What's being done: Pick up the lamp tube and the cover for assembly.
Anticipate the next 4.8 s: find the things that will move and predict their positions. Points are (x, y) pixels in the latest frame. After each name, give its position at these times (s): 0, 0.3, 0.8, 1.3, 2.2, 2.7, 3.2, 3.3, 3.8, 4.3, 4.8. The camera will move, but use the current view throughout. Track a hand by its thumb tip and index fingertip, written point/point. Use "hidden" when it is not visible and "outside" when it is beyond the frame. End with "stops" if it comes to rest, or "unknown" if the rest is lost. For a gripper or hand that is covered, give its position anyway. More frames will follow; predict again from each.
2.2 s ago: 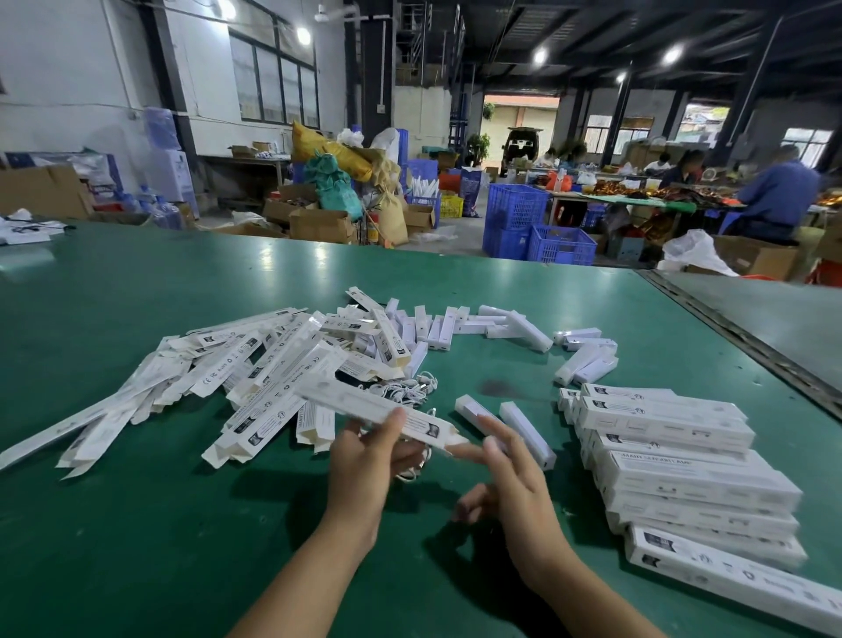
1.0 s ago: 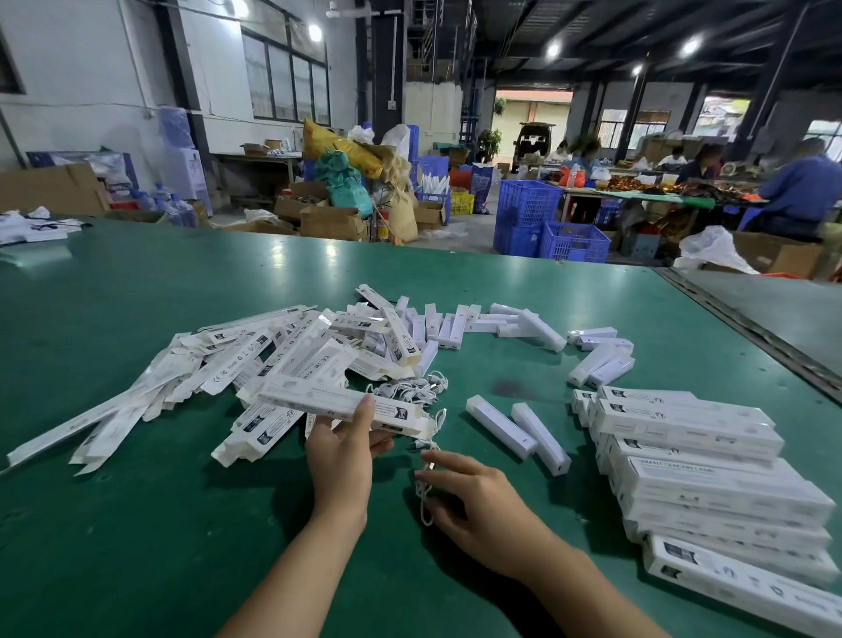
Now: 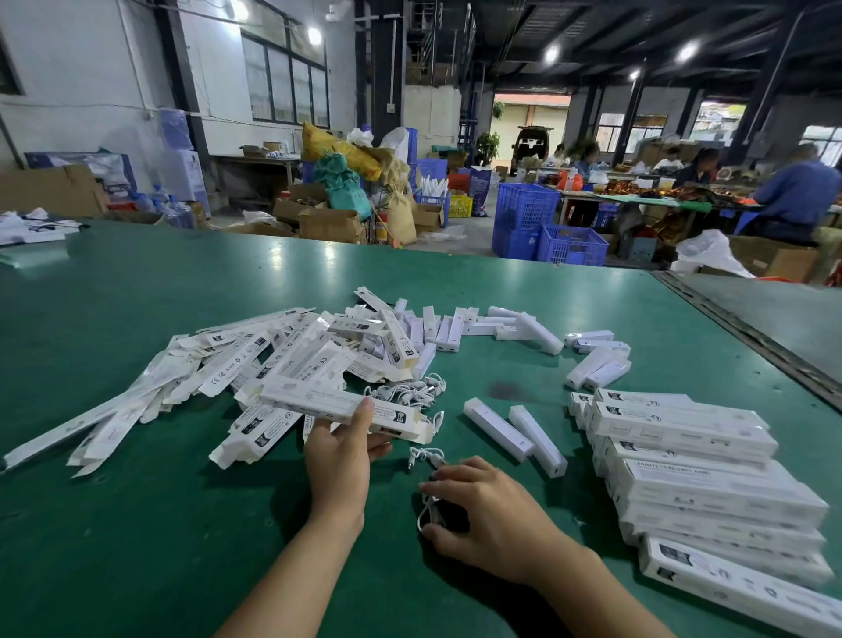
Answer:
white printed lamp box: (343, 406) (346, 407) (347, 407) (346, 407) (385, 407) (395, 413) (395, 413) (391, 408) (411, 418) (431, 411) (423, 401)
coiled white cable: (429, 510) (429, 511) (438, 504) (446, 474) (465, 449) hidden hidden hidden hidden hidden hidden
left hand: (366, 402)/(361, 403) (366, 403)/(360, 407) (367, 403)/(362, 406) (367, 404)/(361, 404) (409, 413)/(404, 399) (417, 418)/(414, 405) (417, 415)/(421, 412) (412, 413)/(417, 413) (424, 419)/(437, 432) (475, 458)/(444, 386) (444, 438)/(446, 407)
right hand: (421, 525)/(413, 479) (403, 531)/(417, 502) (434, 537)/(428, 457) (443, 492)/(446, 471) (461, 457)/(474, 440) (470, 455)/(475, 446) (463, 451)/(465, 450) (460, 459)/(462, 451) (460, 464)/(467, 459) (470, 454)/(488, 463) (475, 471)/(454, 449)

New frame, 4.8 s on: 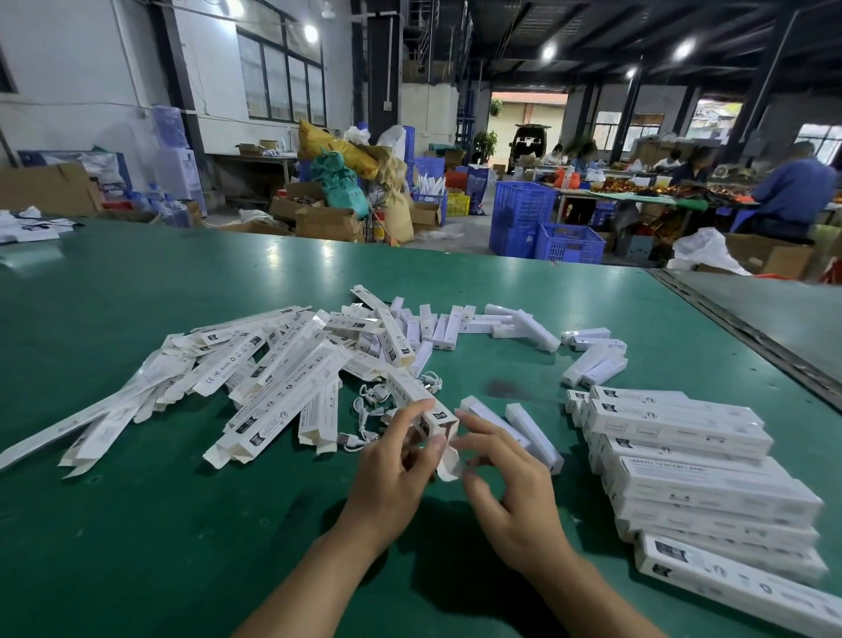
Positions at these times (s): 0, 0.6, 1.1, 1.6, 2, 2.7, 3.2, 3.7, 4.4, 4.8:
white printed lamp box: (418, 399) (429, 411) (422, 407) (423, 405) (434, 411) (495, 390) (663, 424) (687, 445) (716, 453) (716, 453)
left hand: (439, 436)/(441, 405) (427, 430)/(445, 417) (432, 431)/(446, 417) (439, 437)/(448, 428) (459, 455)/(455, 436) (490, 486)/(476, 399) (487, 490)/(447, 395) (477, 490)/(451, 402) (462, 476)/(451, 407) (331, 425)/(280, 392)
right hand: (470, 469)/(449, 447) (451, 457)/(463, 435) (458, 451)/(458, 448) (454, 460)/(460, 452) (454, 459)/(463, 441) (466, 462)/(452, 468) (569, 433)/(551, 436) (598, 427)/(566, 446) (583, 430)/(584, 419) (534, 442)/(529, 439)

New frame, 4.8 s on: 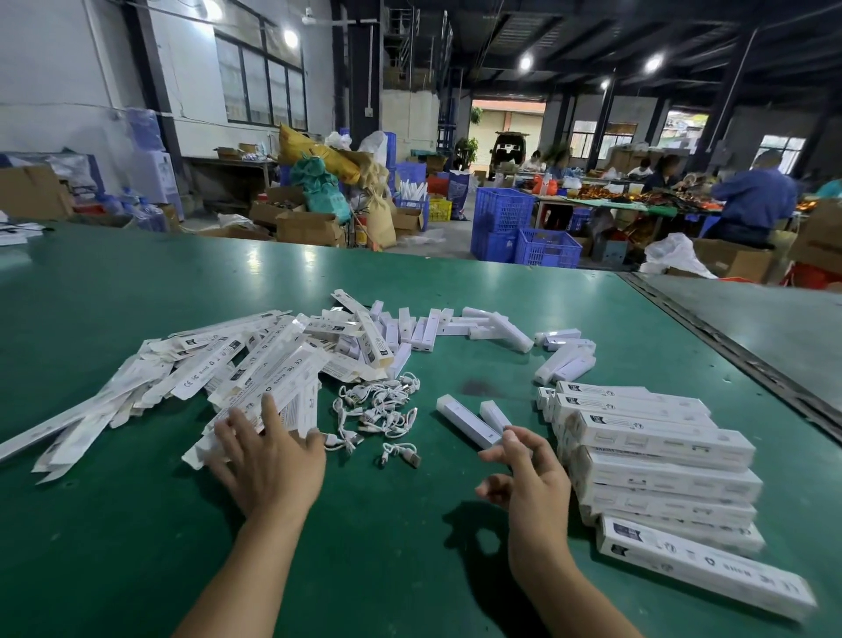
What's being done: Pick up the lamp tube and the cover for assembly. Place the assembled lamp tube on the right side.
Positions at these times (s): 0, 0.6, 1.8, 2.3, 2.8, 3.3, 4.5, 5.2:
white printed lamp box: (272, 399) (277, 373) (409, 401) (392, 438) (448, 409) (432, 401) (430, 401) (426, 406)
left hand: (312, 425)/(260, 394) (286, 426)/(278, 429) (408, 420)/(408, 414) (389, 415)/(393, 403) (454, 467)/(450, 418) (451, 461)/(439, 411) (433, 446)/(439, 421) (436, 454)/(441, 430)
right hand: (505, 435)/(500, 433) (484, 442)/(479, 447) (429, 479)/(421, 439) (424, 490)/(419, 443) (470, 442)/(449, 427) (463, 455)/(442, 438) (443, 459)/(457, 435) (448, 463)/(456, 453)

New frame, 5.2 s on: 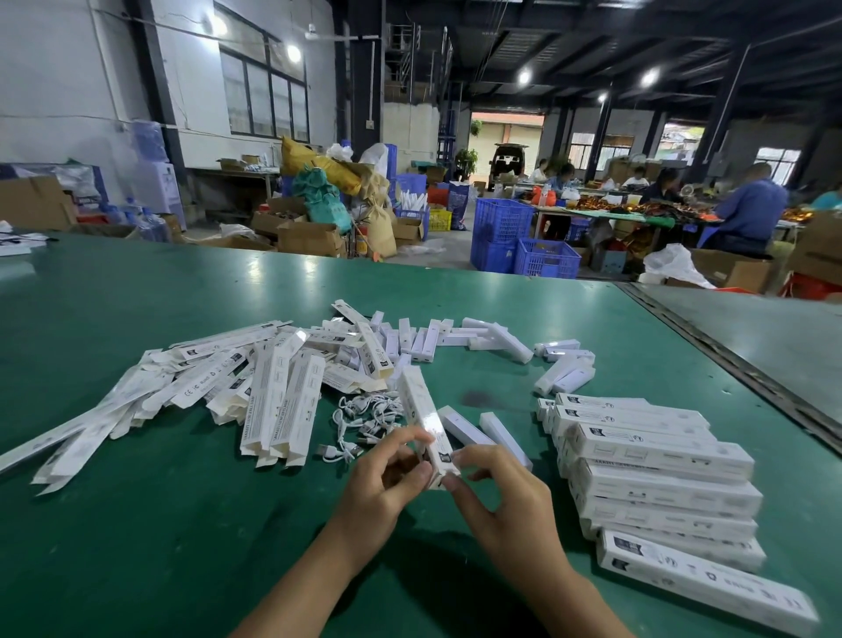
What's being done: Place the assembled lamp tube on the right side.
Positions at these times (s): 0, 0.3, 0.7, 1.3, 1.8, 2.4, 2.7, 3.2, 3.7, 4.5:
white printed lamp box: (425, 420) (432, 427) (395, 420) (393, 422) (342, 421) (323, 424) (327, 421) (358, 420) (379, 427) (315, 423)
white lamp tube: (466, 429) (466, 429) (466, 429) (464, 431) (466, 457) (442, 451) (440, 454) (428, 458) hidden hidden
coiled white cable: hidden hidden (400, 467) (400, 467) (400, 467) (400, 467) (400, 467) hidden hidden (415, 497)
left hand: (435, 467)/(440, 443) (434, 502)/(440, 451) (366, 420)/(367, 396) (422, 443)/(425, 437) (370, 423)/(366, 437) (355, 416)/(355, 428) (360, 416)/(360, 426) (388, 426)/(383, 436) (415, 435)/(416, 440) (340, 415)/(343, 429)
right hand: (446, 476)/(454, 467) (446, 476)/(452, 463) (447, 477)/(474, 413) (479, 445)/(458, 456) (462, 468)/(474, 451) (457, 480)/(463, 436) (457, 484)/(460, 444) (451, 485)/(447, 456) (410, 498)/(432, 427) (421, 487)/(431, 500)

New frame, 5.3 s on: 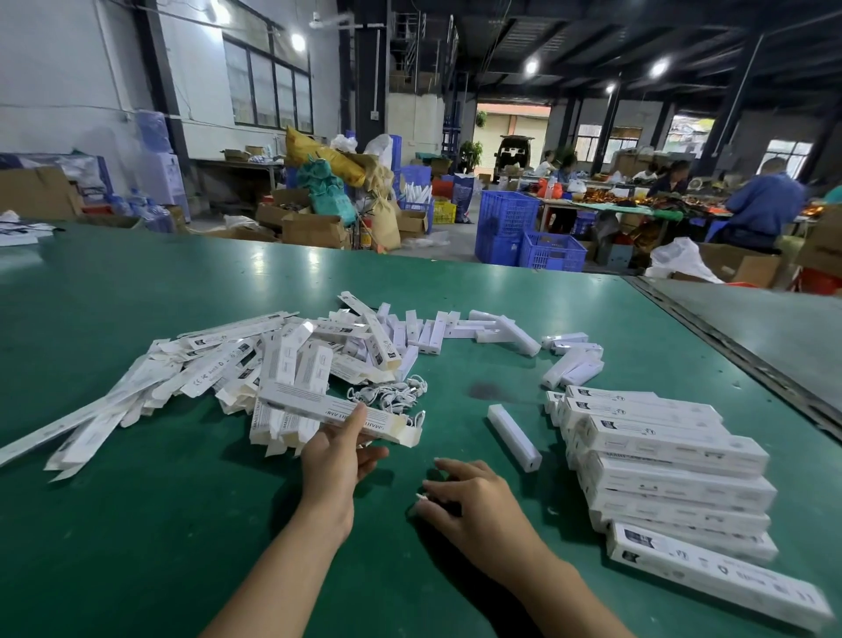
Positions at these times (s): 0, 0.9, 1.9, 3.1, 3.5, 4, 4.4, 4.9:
white printed lamp box: (335, 410) (335, 416) (394, 420) (447, 434) (432, 424) (435, 428) (432, 430) (443, 436)
coiled white cable: (424, 497) (432, 488) (457, 460) hidden hidden hidden hidden hidden
left hand: (363, 408)/(364, 421) (367, 410)/(363, 425) (423, 433)/(423, 428) (461, 459)/(448, 409) (438, 441)/(437, 413) (442, 444)/(443, 424) (438, 444)/(446, 426) (449, 445)/(454, 434)
right hand: (412, 501)/(413, 486) (426, 503)/(421, 498) (450, 463)/(457, 441) (458, 463)/(469, 476) (457, 470)/(450, 466) (455, 468)/(458, 436) (462, 462)/(456, 449) (457, 466)/(454, 463)

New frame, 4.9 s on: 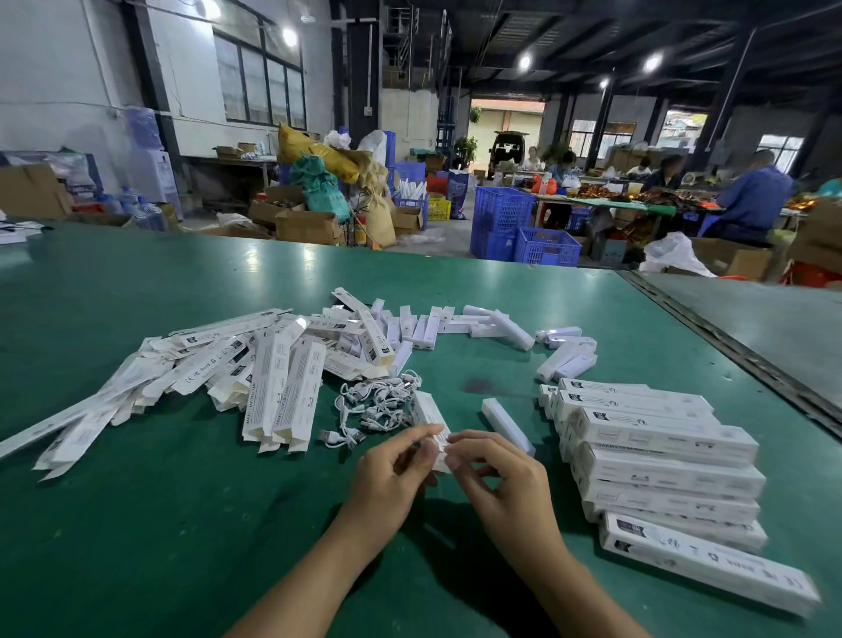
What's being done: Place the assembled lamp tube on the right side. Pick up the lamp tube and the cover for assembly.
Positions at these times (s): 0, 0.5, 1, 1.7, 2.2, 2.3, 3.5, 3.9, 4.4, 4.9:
white printed lamp box: (432, 426) (441, 397) (554, 394) (613, 381) (613, 380) (644, 390) stops
white printed lamp box: (300, 395) (300, 395) (300, 395) (300, 395) (300, 395) (300, 395) (305, 388) (303, 395) (322, 367) (498, 392)
left hand: (443, 438)/(448, 428) (444, 438)/(448, 409) (445, 446)/(429, 391) (442, 449)/(434, 414) (444, 452)/(435, 420) (444, 452)/(436, 419) (330, 421)/(311, 387) (343, 434)/(324, 415) (329, 414)/(329, 402) (464, 457)/(471, 408)
right hand: (451, 460)/(448, 457) (445, 450)/(440, 456) (480, 416)/(469, 423) (537, 394)/(510, 383) (554, 390)/(524, 375) (546, 391)/(520, 378) (519, 415)/(499, 393) (512, 425)/(484, 407) (493, 434)/(466, 419) (454, 429)/(430, 431)

